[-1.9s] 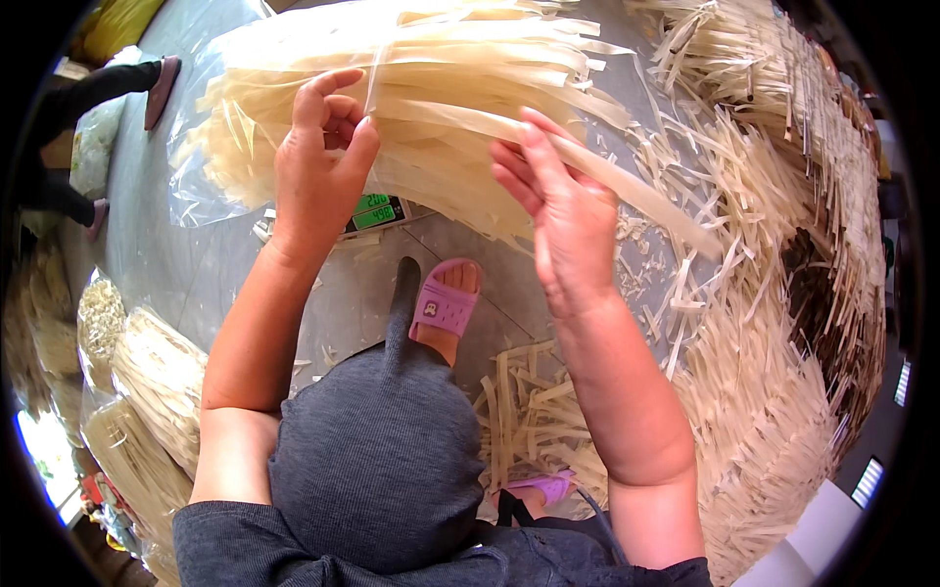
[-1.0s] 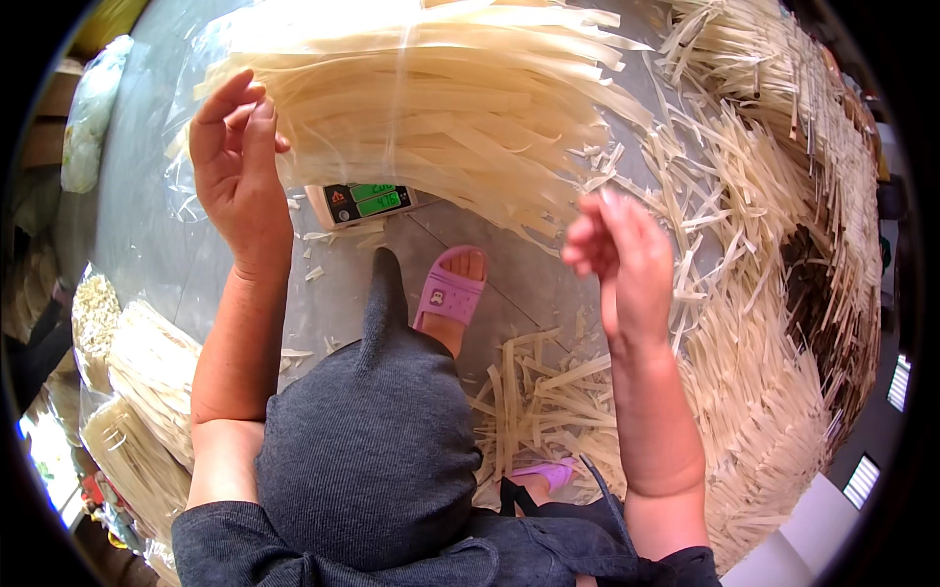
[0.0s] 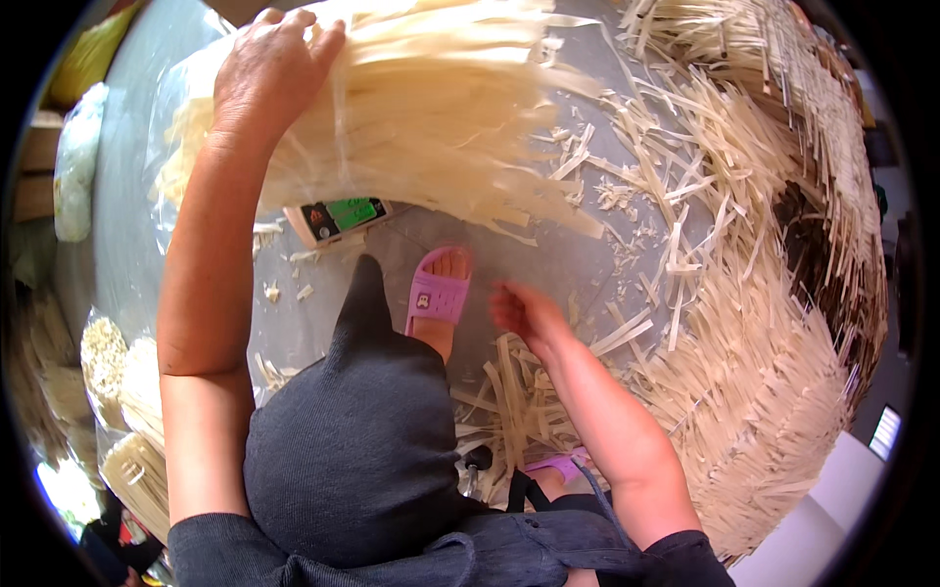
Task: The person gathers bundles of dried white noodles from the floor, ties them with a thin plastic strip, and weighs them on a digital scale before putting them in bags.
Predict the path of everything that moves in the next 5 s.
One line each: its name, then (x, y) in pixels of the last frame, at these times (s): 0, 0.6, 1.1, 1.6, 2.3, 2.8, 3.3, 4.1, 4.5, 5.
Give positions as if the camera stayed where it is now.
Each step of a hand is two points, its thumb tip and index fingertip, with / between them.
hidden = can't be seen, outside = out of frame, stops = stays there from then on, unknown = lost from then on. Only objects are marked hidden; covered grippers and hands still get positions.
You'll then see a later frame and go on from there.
bundle of dried flat noodles: (389, 110) (436, 100) (620, 257) (596, 238) (683, 317) (623, 422) (652, 409) (666, 472) (654, 485) (623, 373)
clear plastic zip bag: (279, 147) (303, 144) (502, 282) (554, 255) (589, 382) (572, 430) (619, 430) (660, 473) (652, 483) (627, 375)
left hand: (337, 24)/(301, 13) (355, 8)/outside (715, 201)/(699, 121) (534, 162)/(550, 182) (624, 242)/(625, 196) (572, 298)/(607, 234) (688, 409)/(707, 299) (679, 474)/(725, 396) (655, 509)/(735, 412) (672, 254)/(665, 231)
right hand: (512, 280)/(496, 286) (531, 197)/(501, 180) (617, 300)/(618, 286) (651, 316)/(643, 299) (724, 426)/(701, 426) (733, 471)/(706, 479) (739, 464)/(724, 473) (738, 520)/(722, 532) (717, 535)/(704, 547) (744, 326)/(745, 314)

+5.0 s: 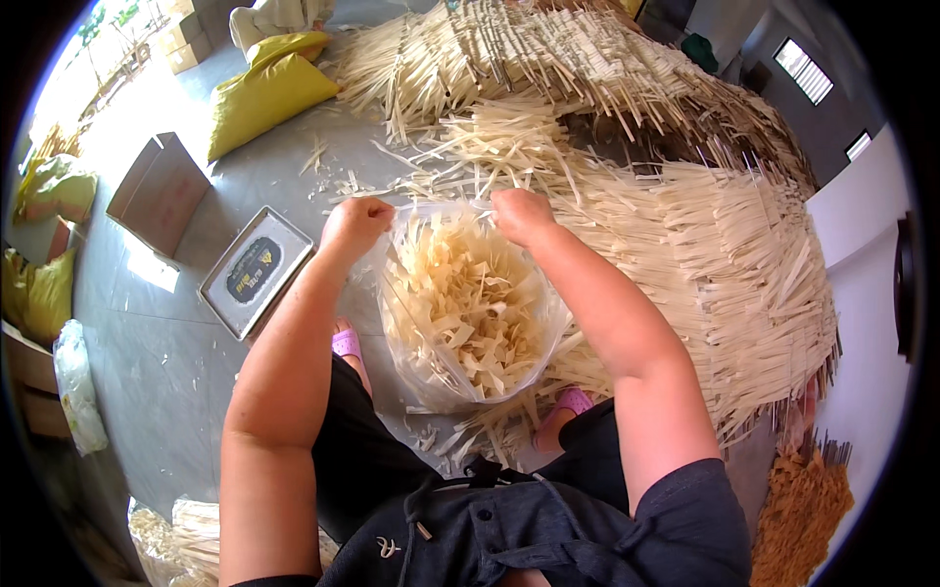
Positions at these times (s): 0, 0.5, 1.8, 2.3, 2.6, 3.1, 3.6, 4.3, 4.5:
bundle of dried flat noodles: (464, 305) (460, 302) (486, 315) (456, 334) (450, 340) (452, 345) (463, 314) (448, 334) (449, 337)
clear plastic zip bag: (470, 305) (472, 292) (494, 309) (483, 305) (475, 305) stops
left hand: (386, 220)/(387, 216) (388, 209)/(378, 214) (354, 261)/(346, 303) (390, 286)/(372, 306) (390, 287)/(375, 309) (378, 289)/(365, 309) (395, 289)/(384, 306) (386, 235)/(374, 250) (394, 240)/(383, 251)
right hand: (499, 214)/(498, 209) (520, 197)/(529, 207) (602, 248)/(610, 290) (445, 301)/(447, 290) (415, 291)/(421, 293) (417, 320)/(394, 289) (401, 329)/(396, 311) (396, 255)/(404, 257) (403, 263)/(408, 262)

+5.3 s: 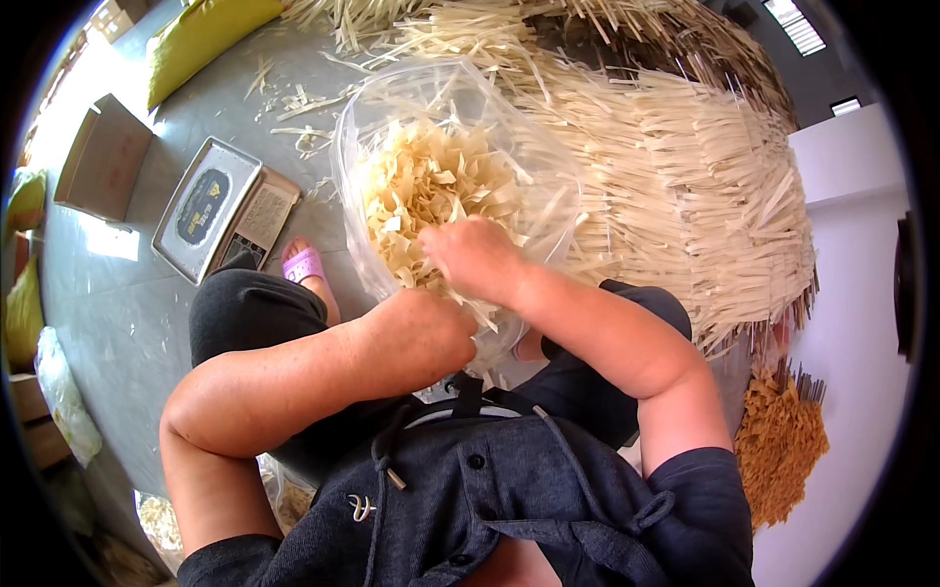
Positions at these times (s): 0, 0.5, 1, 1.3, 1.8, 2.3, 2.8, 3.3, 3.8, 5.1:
bundle of dried flat noodles: (433, 194) (437, 192) (449, 192) (450, 214) (447, 209) (435, 215) (433, 215) (430, 204) (455, 221) (451, 262)
clear plastic zip bag: (455, 191) (455, 187) (466, 189) (461, 198) (459, 197) (451, 199) (449, 198) (449, 196) (458, 201) (454, 239)
left hand: (439, 355)/(438, 357) (425, 336)/(435, 335) (436, 356)/(455, 354) (451, 365)/(475, 363) (447, 362)/(468, 357) (448, 361)/(465, 354) (450, 362)/(463, 356) (446, 362)/(469, 356) (450, 354)/(480, 348) (395, 192)/(370, 236)
right hand: (429, 252)/(436, 250) (432, 249)/(430, 246) (433, 241)/(428, 233) (472, 310)/(476, 297) (447, 317)/(454, 319) (481, 238)/(492, 235) (457, 199)/(450, 186) (450, 224)/(458, 232) (549, 328)/(555, 315) (544, 203)/(561, 227)

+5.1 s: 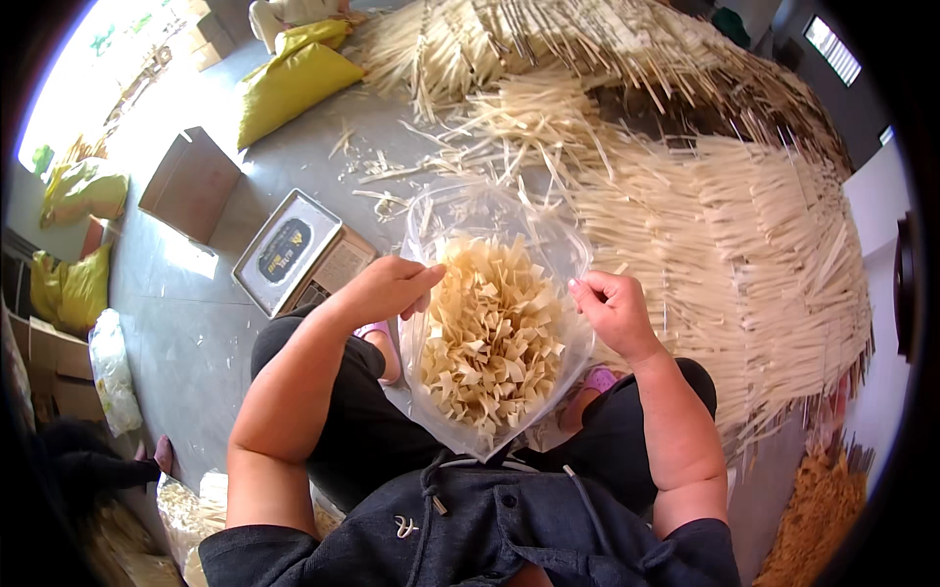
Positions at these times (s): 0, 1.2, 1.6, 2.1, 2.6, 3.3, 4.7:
bundle of dried flat noodles: (488, 335) (541, 357) (537, 355) (531, 337) (526, 325) (522, 340) (523, 335)
clear plastic zip bag: (492, 316) (535, 362) (534, 361) (529, 344) (529, 329) (524, 348) (525, 344)
left hand: (445, 272)/(423, 306) (526, 391)/(537, 388) (515, 463)/(556, 464) (526, 456)/(542, 450) (530, 450)/(542, 442) (520, 500)/(516, 484) (530, 497)/(522, 491)
right hand: (575, 286)/(590, 308) (544, 469)/(573, 473) (520, 497)/(538, 501) (533, 490)/(541, 497) (537, 475)/(545, 483) (540, 472)/(541, 481) (545, 456)/(543, 461)

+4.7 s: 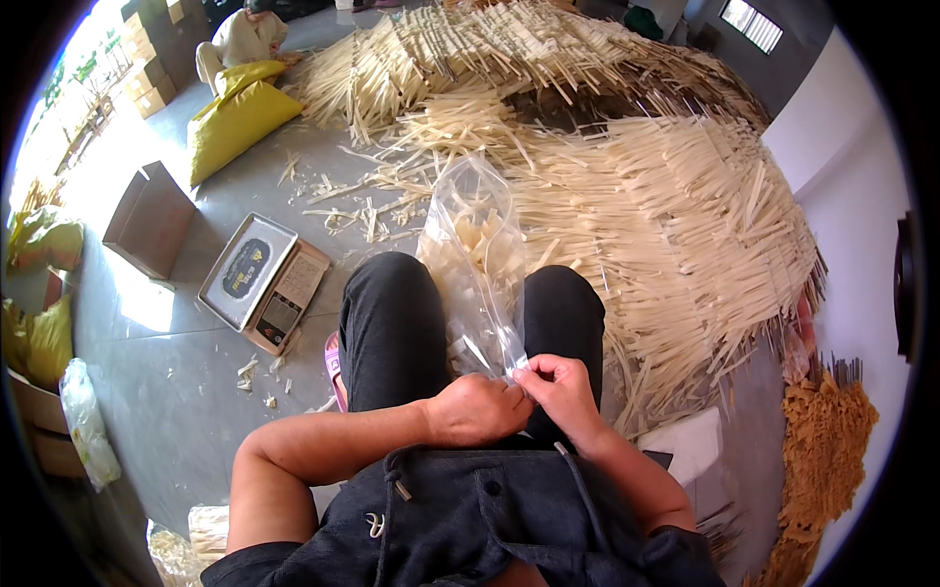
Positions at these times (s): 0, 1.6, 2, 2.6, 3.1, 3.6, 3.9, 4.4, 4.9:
bundle of dried flat noodles: (473, 264) (464, 274) (460, 271) (472, 251) (477, 295) (472, 265) (473, 248) (470, 260) (467, 266)
clear plastic zip bag: (476, 271) (472, 278) (468, 275) (477, 255) (477, 292) (476, 260) (470, 246) (466, 262) (461, 266)
left hand: (515, 418)/(506, 411) (516, 429)/(520, 417) (514, 429)/(525, 420) (514, 392)/(505, 392) (469, 259)/(454, 265) (463, 198)/(463, 211) (425, 198)/(426, 210) (392, 180)/(383, 186) (380, 164)/(372, 168)
right hand: (517, 372)/(518, 380) (475, 203)/(482, 207) (467, 183)/(470, 184) (493, 333)/(509, 340) (470, 348)/(480, 348) (496, 320)/(508, 325) (497, 312)/(506, 310) (507, 327)/(527, 320) (500, 320)/(507, 330)

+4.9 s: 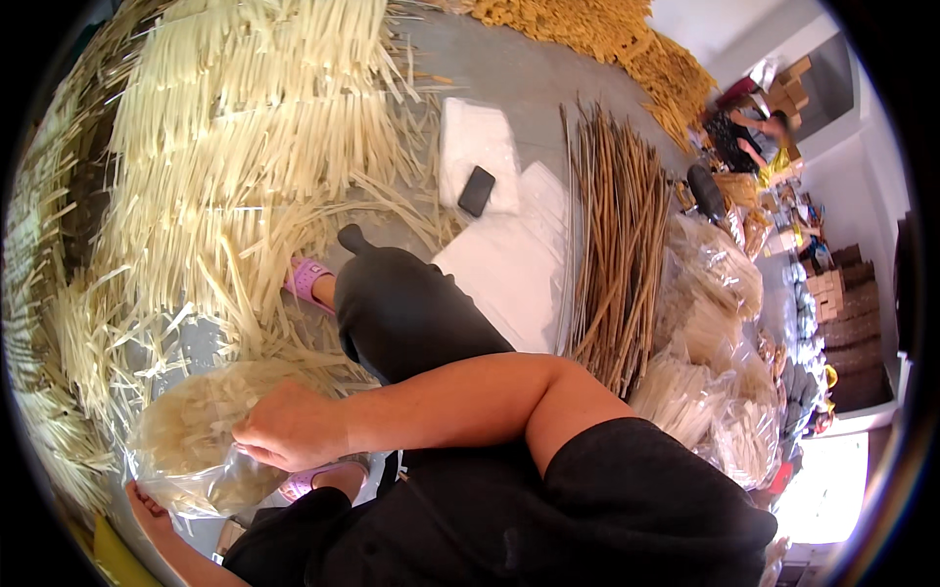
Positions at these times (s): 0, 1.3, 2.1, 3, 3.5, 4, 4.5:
bundle of dried flat noodles: (206, 433) (216, 423) (717, 66) (722, 304) (728, 292) hidden hidden
clear plastic zip bag: (206, 440) (216, 432) (719, 59) (726, 307) (728, 292) hidden hidden
left hand: (129, 478)/(134, 488) (116, 461)/(107, 452) unknown
right hand: (253, 452)/(264, 439) (242, 412)/(265, 427) (839, 98)/(825, 109) (744, 336)/(738, 346) (717, 294)/(708, 303) (392, 262)/(398, 261) (411, 213)/(418, 182)

